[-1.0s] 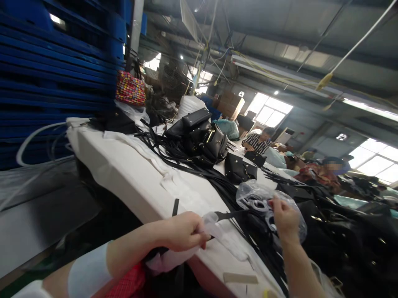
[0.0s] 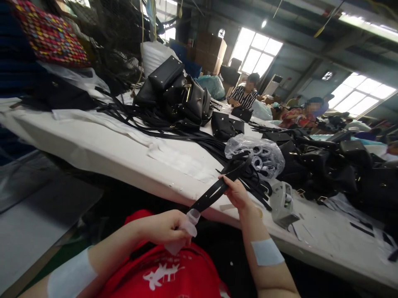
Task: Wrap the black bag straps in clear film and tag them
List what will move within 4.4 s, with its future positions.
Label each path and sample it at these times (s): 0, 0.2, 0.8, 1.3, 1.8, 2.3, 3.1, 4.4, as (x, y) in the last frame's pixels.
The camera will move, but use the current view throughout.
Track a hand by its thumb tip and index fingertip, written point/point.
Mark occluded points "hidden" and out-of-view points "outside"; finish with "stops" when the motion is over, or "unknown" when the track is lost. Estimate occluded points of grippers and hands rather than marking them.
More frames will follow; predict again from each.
black bag strap: (215, 192) (217, 181) (218, 179) (229, 179) (206, 188) (205, 189) (221, 199) (197, 182)
black bag strap: (218, 194) (229, 184) (229, 186) (220, 191) (189, 173) (190, 178) (186, 171) (195, 182)
clear film sleeve: (185, 230) (192, 223) (189, 225) (181, 215) (188, 216) (183, 220) (173, 231) (173, 224)
left hand: (187, 236)/(189, 250) (192, 229)/(192, 241) (190, 231)/(193, 244) (178, 223)/(179, 236) (186, 226)/(189, 237) (193, 218)/(192, 230) (188, 226)/(182, 233) (185, 203)/(186, 181)
right hand: (223, 177)/(219, 179) (214, 188)/(211, 183) (203, 194)/(198, 191) (214, 188)/(207, 188) (193, 202)/(185, 203) (192, 199)/(194, 207) (280, 162)/(255, 164) (208, 182)/(206, 176)

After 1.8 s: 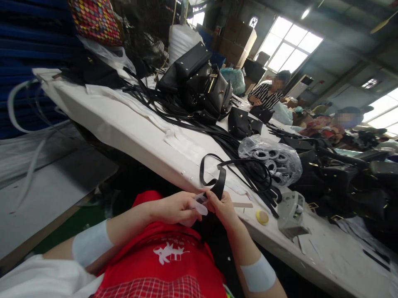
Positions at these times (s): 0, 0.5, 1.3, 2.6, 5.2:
black bag strap: (220, 182) (219, 183) (236, 195) (212, 175) (225, 170)
black bag strap: (205, 164) (206, 169) (201, 162) (210, 174) (226, 170)
clear film sleeve: (199, 205) (194, 207) (182, 216) (185, 209) (206, 190)
left hand: (197, 214)/(198, 225) (205, 208)/(201, 219) (196, 214)/(190, 219) (198, 192)/(201, 171) (211, 178)/(207, 186)
right hand: (206, 193)/(197, 192) (205, 190)/(204, 198) (315, 170)/(282, 166) (223, 176)/(221, 170) (211, 166)/(200, 170)

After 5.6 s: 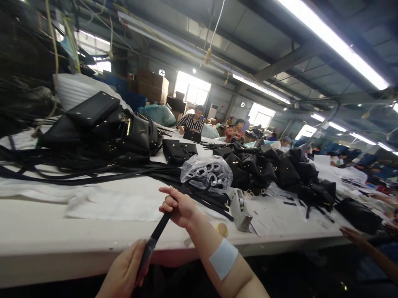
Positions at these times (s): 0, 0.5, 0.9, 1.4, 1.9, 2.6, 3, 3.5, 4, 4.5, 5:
black bag strap: (160, 227) (164, 224) (157, 218) (166, 199) (185, 176) (181, 186) (182, 197) (184, 202) (170, 209) (190, 174) (207, 212)
black bag strap: (160, 227) (165, 224) (159, 218) (168, 198) (186, 176) (170, 198) (171, 203) (177, 205) (164, 211) (182, 175) (210, 209)
clear film sleeve: (147, 257) (145, 262) (126, 290) (123, 270) (151, 239) (161, 230) (162, 229) (168, 231) (164, 230) (190, 174) (207, 212)
left hand: (148, 242)/(146, 267) (146, 244)/(144, 270) (149, 222)/(152, 242) (158, 201)/(162, 221) (183, 168)/(190, 189) (200, 123)/(207, 155) (209, 122)/(216, 145) (216, 120)/(220, 145) (197, 113)/(202, 138) (193, 158)/(203, 174) outside
right hand: (171, 185)/(162, 190) (182, 176)/(176, 179) (146, 212)/(136, 220) (177, 159)/(166, 165) (194, 127)/(180, 143) (198, 105)/(182, 127) (213, 84)/(207, 106) (238, 69)/(220, 91) (200, 144)/(190, 142) (201, 142)/(194, 168) unknown

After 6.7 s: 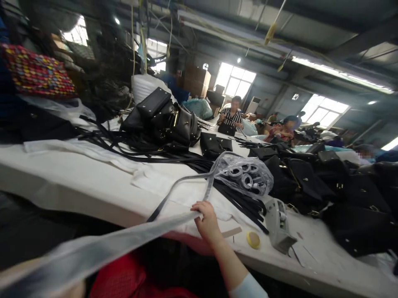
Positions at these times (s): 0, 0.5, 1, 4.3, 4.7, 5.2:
black bag strap: (143, 233) (143, 219) (169, 258) (162, 203) (184, 227) (187, 208)
clear film sleeve: (143, 233) (143, 219) (169, 258) (162, 203) (184, 227) (187, 208)
right hand: (197, 216)/(191, 212) (166, 286)/(166, 295) unknown

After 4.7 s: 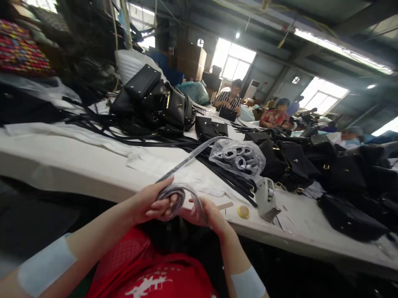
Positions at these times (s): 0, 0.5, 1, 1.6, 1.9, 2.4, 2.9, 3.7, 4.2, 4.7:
black bag strap: (177, 199) (179, 183) (183, 219) (177, 260) (170, 258) (171, 256) (172, 255) (174, 264) (178, 258) (180, 249)
clear film sleeve: (177, 199) (179, 183) (183, 219) (177, 260) (170, 258) (171, 256) (172, 255) (174, 264) (178, 258) (180, 249)
paper tag strip: (225, 206) (225, 206) (225, 206) (225, 206) (220, 207) (183, 243) (179, 243) (182, 239) (185, 237) (189, 238)
left hand: (172, 179)/(174, 204) (190, 186)/(188, 190) (183, 195)/(184, 226) (187, 235)/(191, 239) (179, 231)/(177, 239) (181, 230)/(181, 238) (182, 229)/(182, 238) (185, 244)/(182, 251) (185, 243)/(185, 248) unknown
right hand: (201, 199)/(190, 204) (185, 218)/(179, 232) (196, 208)/(188, 223) (184, 245)/(186, 244) (212, 218)/(214, 206) (199, 241)/(192, 232) (187, 244)/(180, 240) (185, 233)/(187, 242) (182, 235)/(183, 243) (186, 237)/(186, 239)

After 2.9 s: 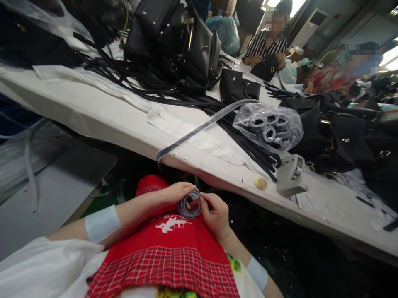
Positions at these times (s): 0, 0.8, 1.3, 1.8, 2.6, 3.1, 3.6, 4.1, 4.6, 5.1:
black bag strap: (190, 205) (192, 213) (195, 209) (197, 203) (204, 199) (214, 193) (224, 208) (225, 211) (225, 203) (215, 190)
clear film sleeve: (190, 205) (192, 213) (195, 209) (197, 203) (204, 199) (214, 193) (224, 208) (225, 211) (225, 203) (215, 190)
paper tag strip: (198, 199) (201, 197) (203, 196) (207, 197) (210, 194) (221, 189) (232, 204) (234, 209) (233, 200) (219, 188)
left hand: (200, 188)/(199, 193) (202, 200)/(199, 204) (202, 199)/(202, 203) unknown
right hand: (204, 200)/(198, 196) (203, 191)/(203, 198) (200, 192)/(200, 199) (203, 195)/(202, 196) (218, 200)/(219, 184) (291, 189)/(293, 182) (303, 179)/(297, 183) (306, 176)/(301, 180) (298, 191)/(294, 198) (225, 194)/(221, 198)

